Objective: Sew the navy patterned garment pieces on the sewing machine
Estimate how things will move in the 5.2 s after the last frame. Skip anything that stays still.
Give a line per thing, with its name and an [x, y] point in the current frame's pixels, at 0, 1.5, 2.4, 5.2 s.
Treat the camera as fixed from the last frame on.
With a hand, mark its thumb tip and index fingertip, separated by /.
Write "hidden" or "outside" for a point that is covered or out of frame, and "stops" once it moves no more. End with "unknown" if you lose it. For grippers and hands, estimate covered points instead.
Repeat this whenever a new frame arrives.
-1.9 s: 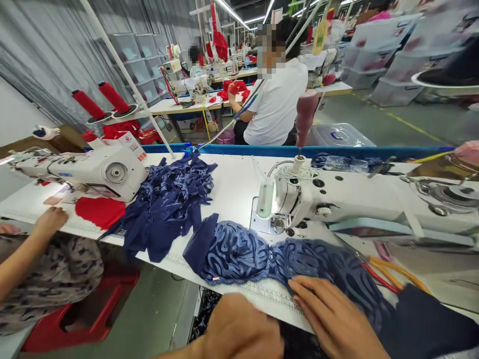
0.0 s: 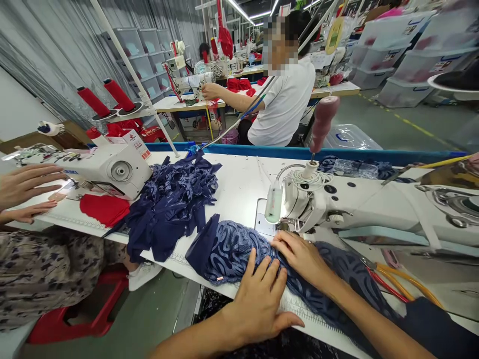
red and orange handled scissors: [382, 275] [382, 275] [382, 275] [372, 288]
left hand: [301, 319]/[288, 270] [274, 249]/[272, 251] [300, 315]/[287, 271] [290, 270]/[285, 265]
right hand: [276, 240]/[278, 245] [282, 250]/[283, 255] [277, 240]/[281, 242] [382, 293]/[367, 277]

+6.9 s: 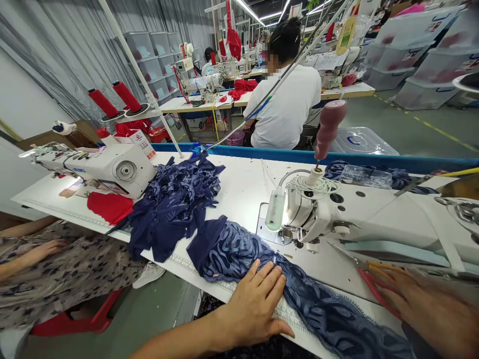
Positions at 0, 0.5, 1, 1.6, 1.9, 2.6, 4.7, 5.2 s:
navy patterned garment: [284, 269] [281, 268] [277, 277] [280, 274] [279, 273] [280, 274] [251, 257] [271, 271]
red and orange handled scissors: [361, 287] [379, 279] stops
left hand: [294, 332]/[287, 277] [287, 331]/[284, 283] outside/[281, 292] outside/[280, 292] [292, 352]/[281, 292] [284, 339]/[283, 293] [196, 280]/[183, 259] [245, 336]/[245, 322]

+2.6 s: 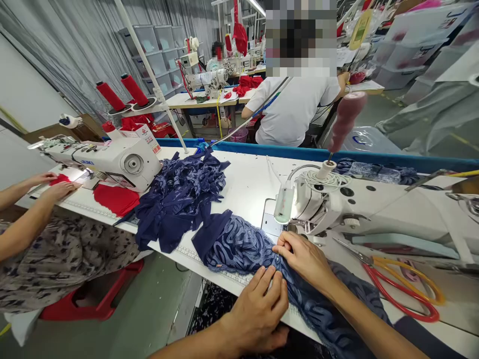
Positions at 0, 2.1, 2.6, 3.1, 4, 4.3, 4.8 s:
navy patterned garment: [284, 267] [257, 250] [277, 263] [277, 263] [289, 269] stops
left hand: [288, 327]/[288, 284] [203, 270]/[191, 250] [253, 322]/[252, 309] [270, 310]/[271, 286] [308, 325]/[292, 279] [302, 314]/[292, 279] [303, 320]/[294, 283]

